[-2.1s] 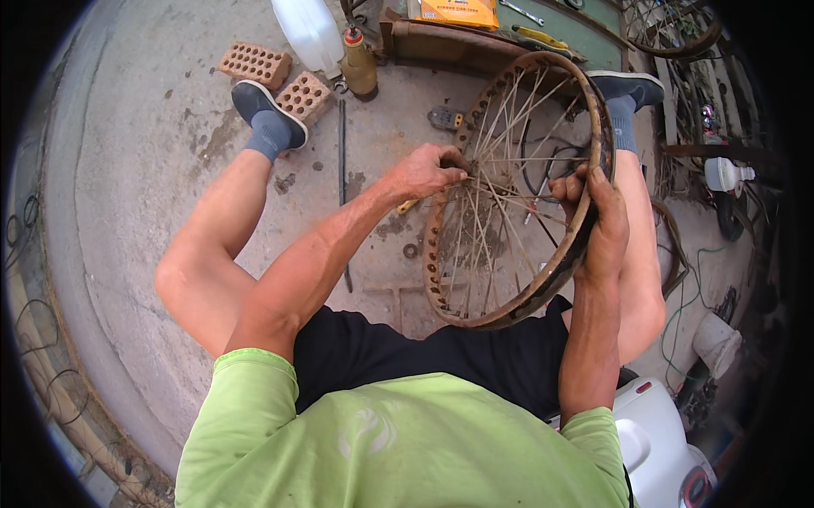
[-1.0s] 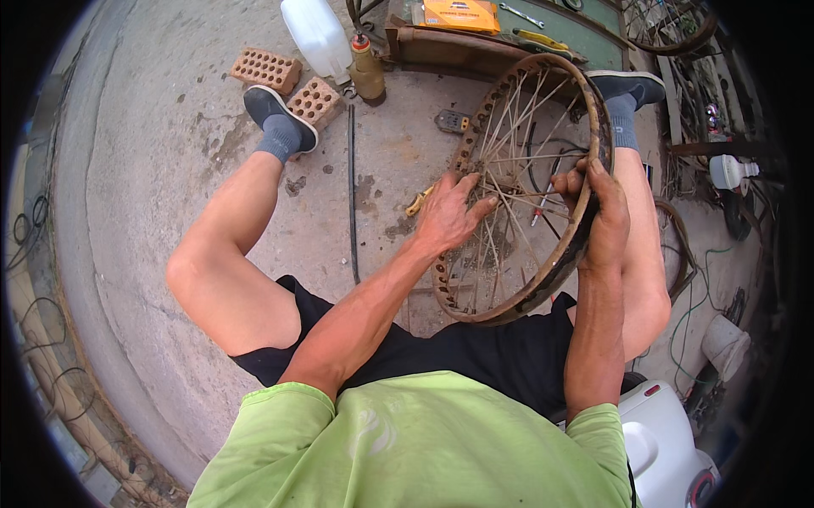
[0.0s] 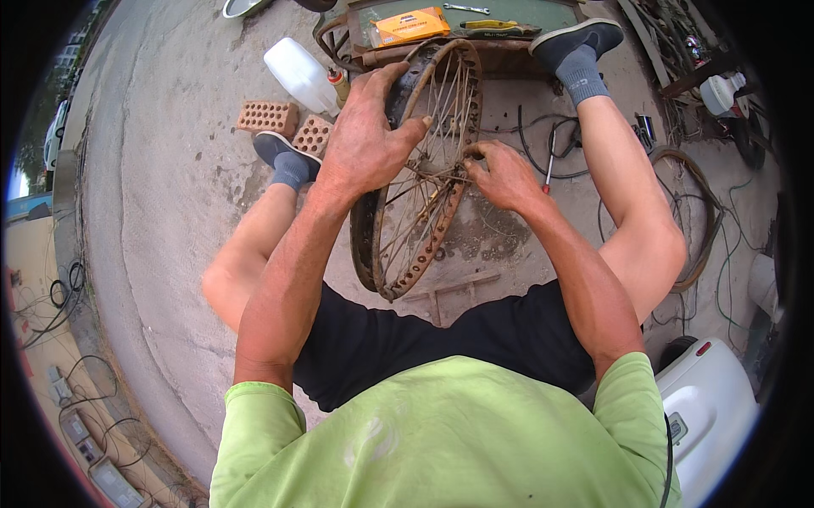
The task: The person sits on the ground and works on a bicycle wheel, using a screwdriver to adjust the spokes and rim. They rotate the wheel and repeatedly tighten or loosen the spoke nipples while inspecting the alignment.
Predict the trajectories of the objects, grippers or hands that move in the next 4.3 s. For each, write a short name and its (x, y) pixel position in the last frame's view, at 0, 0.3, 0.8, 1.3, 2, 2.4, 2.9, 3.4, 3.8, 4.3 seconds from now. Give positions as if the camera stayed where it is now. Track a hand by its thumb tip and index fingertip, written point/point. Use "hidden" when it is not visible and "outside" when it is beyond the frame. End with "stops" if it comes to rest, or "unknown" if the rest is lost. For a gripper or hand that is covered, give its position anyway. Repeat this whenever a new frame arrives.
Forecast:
thin metal spoke: hidden hidden hidden hidden hidden (475, 176) (458, 172) (478, 186) (465, 177) hidden
left hand: (422, 121)/(396, 67) (403, 112)/(386, 78) (391, 122)/(374, 86) (403, 129)/(387, 91) (413, 144)/(398, 98) (409, 129)/(394, 89) (413, 133)/(395, 92) (414, 136)/(398, 94) (424, 140)/(407, 96) (423, 142)/(409, 98)
right hand: (470, 161)/(477, 151) (477, 175)/(478, 172) (512, 194)/(510, 183) (478, 208)/(476, 191) (466, 203)/(467, 196) (489, 186)/(500, 187) (469, 178)/(477, 177) (501, 204)/(505, 202) (478, 181)/(485, 178) (467, 175)/(471, 171)

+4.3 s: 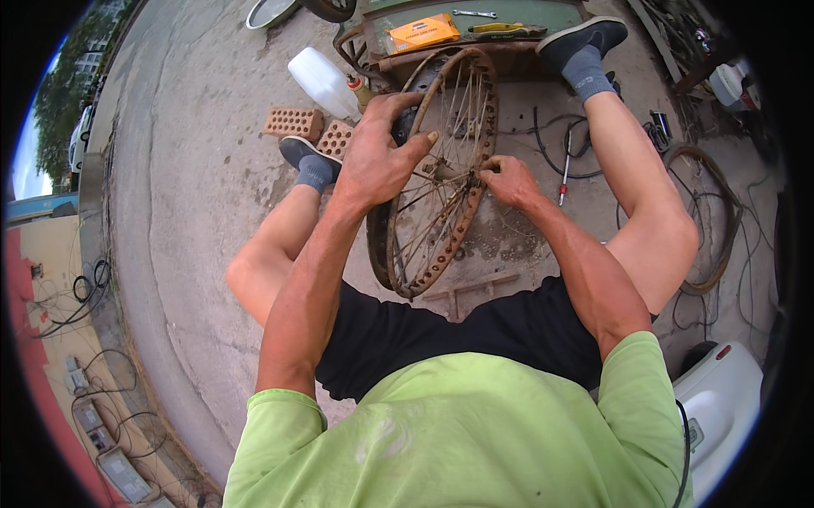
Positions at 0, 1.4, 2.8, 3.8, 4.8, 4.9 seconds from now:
rusty spoked bicycle wheel: (432, 171) (489, 168) (449, 159) (426, 159) (451, 165) (461, 167)
thin metal spoke: hidden (457, 125) (519, 150) (493, 168) (510, 172) (501, 168)
left hand: (428, 136)/(415, 96) (431, 230)/(444, 215) (432, 185)/(412, 148) (404, 170)/(388, 148) (408, 156)/(419, 144) (413, 137)/(411, 130)
right hand: (481, 172)/(485, 169) (515, 135)/(514, 142) (553, 125)/(546, 135) (515, 170)/(509, 177) (482, 164)/(479, 168) (485, 165)/(483, 168)

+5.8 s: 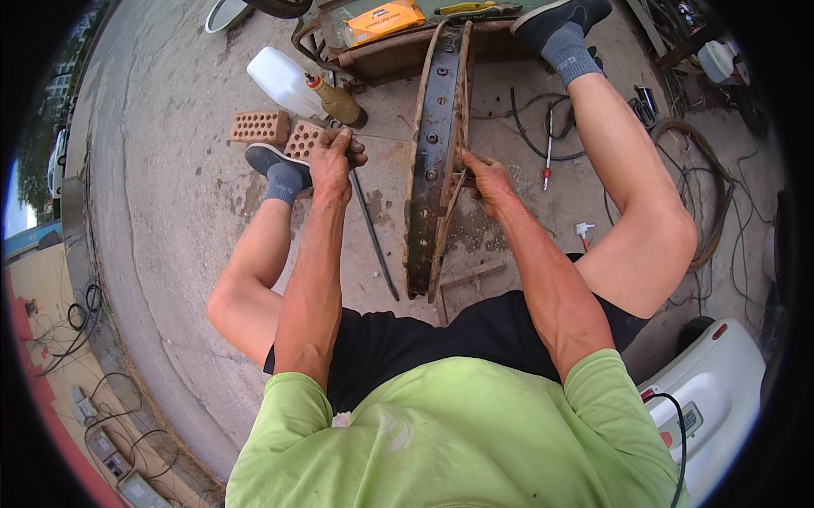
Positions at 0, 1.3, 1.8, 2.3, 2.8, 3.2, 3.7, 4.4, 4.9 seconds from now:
rusty spoked bicycle wheel: (439, 159) (486, 161) (496, 158) (491, 154) (470, 153) (442, 150) (447, 150) (425, 144) (412, 151)
thin metal spoke: hidden (447, 111) (409, 90) (406, 101) (403, 147) (394, 145) (432, 141) (486, 139) (510, 105)
left hand: (343, 129)/(347, 131) (455, 121)/(446, 123) (420, 93)/(425, 95) (414, 105)/(416, 107) (417, 139)/(422, 140) (400, 139)/(414, 141) (392, 137)/(402, 139) (421, 114)/(380, 65) (370, 115)/(345, 70)
right hand: (460, 153)/(463, 162) (462, 159)/(492, 141) (475, 157)/(506, 142) (468, 149)/(492, 134) (465, 153)/(486, 140) (458, 156)/(484, 138) (458, 155)/(482, 137) (457, 137)/(454, 137) (527, 86)/(521, 97)

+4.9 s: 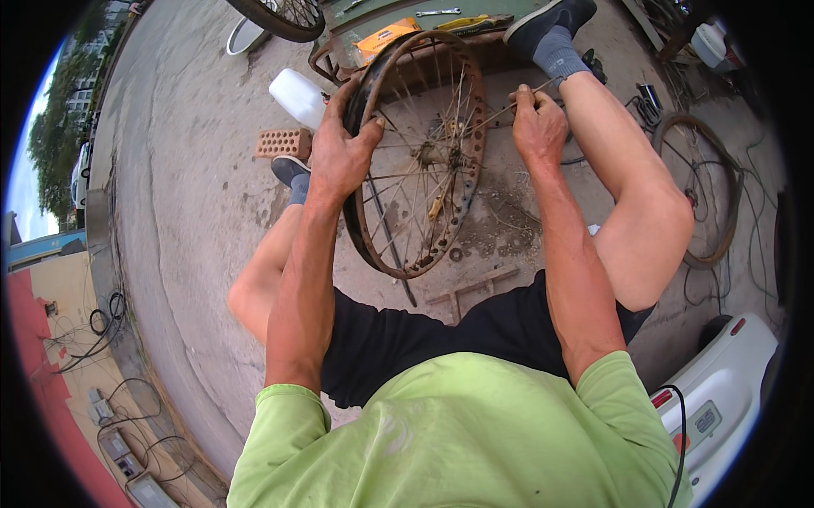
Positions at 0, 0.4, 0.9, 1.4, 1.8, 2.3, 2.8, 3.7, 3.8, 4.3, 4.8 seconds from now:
rusty spoked bicycle wheel: (415, 154) (407, 159) (415, 161) (412, 164) (421, 172) (425, 146) (430, 142) (426, 148) (425, 150) (421, 160) (411, 161)
thin metal spoke: hidden hidden hidden hidden hidden hidden hidden hidden hidden (443, 102) (475, 117)
left hand: (376, 123)/(353, 86) (366, 132)/(344, 97) (384, 143)/(358, 102) (382, 143)/(371, 136) (404, 169)/(382, 150) (381, 203)/(371, 167) (396, 172)/(383, 169) (395, 182)/(401, 171) (398, 184)/(404, 172) (401, 209)/(405, 191) (395, 209)/(398, 192)
right hand: (519, 90)/(517, 101) (471, 190)/(484, 185) (423, 158)/(432, 131) (422, 166)/(428, 148) (442, 140)/(455, 127) (437, 146)/(439, 136) (431, 152)/(434, 141) (434, 163)/(431, 152) (438, 155)/(435, 145) (447, 71)/(456, 58) (491, 104)/(495, 110)

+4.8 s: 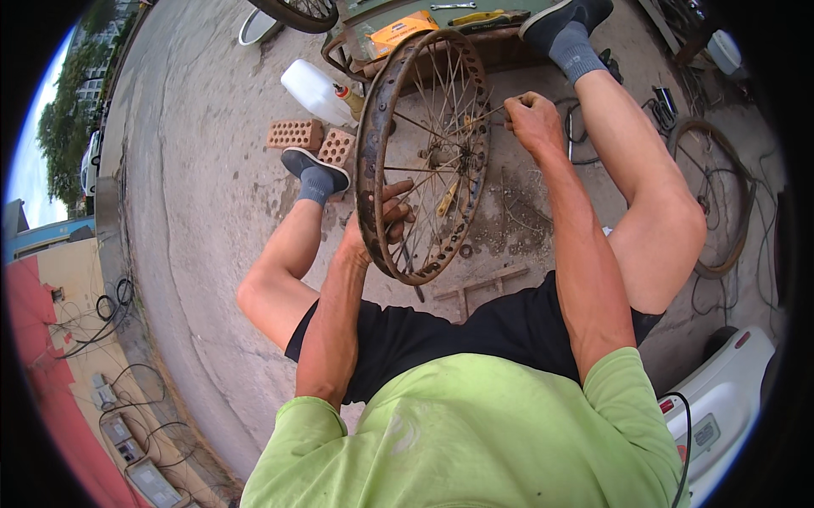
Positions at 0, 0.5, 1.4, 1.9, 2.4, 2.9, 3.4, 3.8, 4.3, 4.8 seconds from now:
rusty spoked bicycle wheel: (424, 156) (426, 158) (454, 159) (496, 162) (512, 160) (514, 159) (514, 158) (514, 156) (517, 158) (521, 158)
thin metal spoke: (490, 114) (467, 143) (505, 123) hidden hidden hidden hidden hidden hidden hidden
thin metal spoke: hidden hidden hidden hidden hidden (474, 100) (467, 100) (470, 87) (419, 97) (445, 157)
left hand: (406, 205)/(409, 187) (415, 207)/(418, 188) (428, 184)/(431, 168) (435, 164)/(441, 157) (424, 174)/(426, 168) (477, 118)/(468, 112) (471, 120)/(464, 111) (470, 84)/(474, 101) (418, 87)/(432, 103) (420, 152)/(435, 155)
right hand: (506, 101)/(510, 108) (486, 145)/(489, 144) (469, 147)/(489, 138) (490, 151)/(498, 146) (500, 150)/(503, 146) (502, 149)/(503, 145) (500, 148)/(501, 142) (501, 144)/(504, 141) (503, 141)/(506, 136) (507, 141)/(510, 137)

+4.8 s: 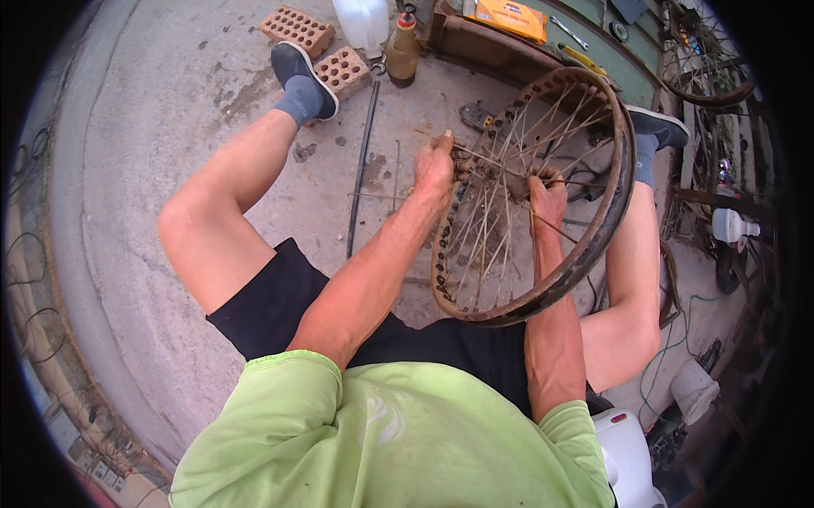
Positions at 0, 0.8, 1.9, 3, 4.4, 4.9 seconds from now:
rusty spoked bicycle wheel: (533, 196) (523, 194) (472, 159) (468, 153) (469, 157) (472, 160)
thin metal spoke: (468, 152) (477, 155) (539, 169) hidden hidden hidden
left hand: (446, 133)/(457, 144) (470, 143)/(472, 154) (454, 133)/(428, 77) (459, 170)/(446, 101) (463, 181)/(444, 105) (469, 187)/(453, 111)
right hand: (531, 174)/(534, 171) (537, 182)/(537, 173) (562, 207)/(563, 204) (517, 120)/(525, 116) (494, 147)/(490, 148) (486, 139)/(481, 150)

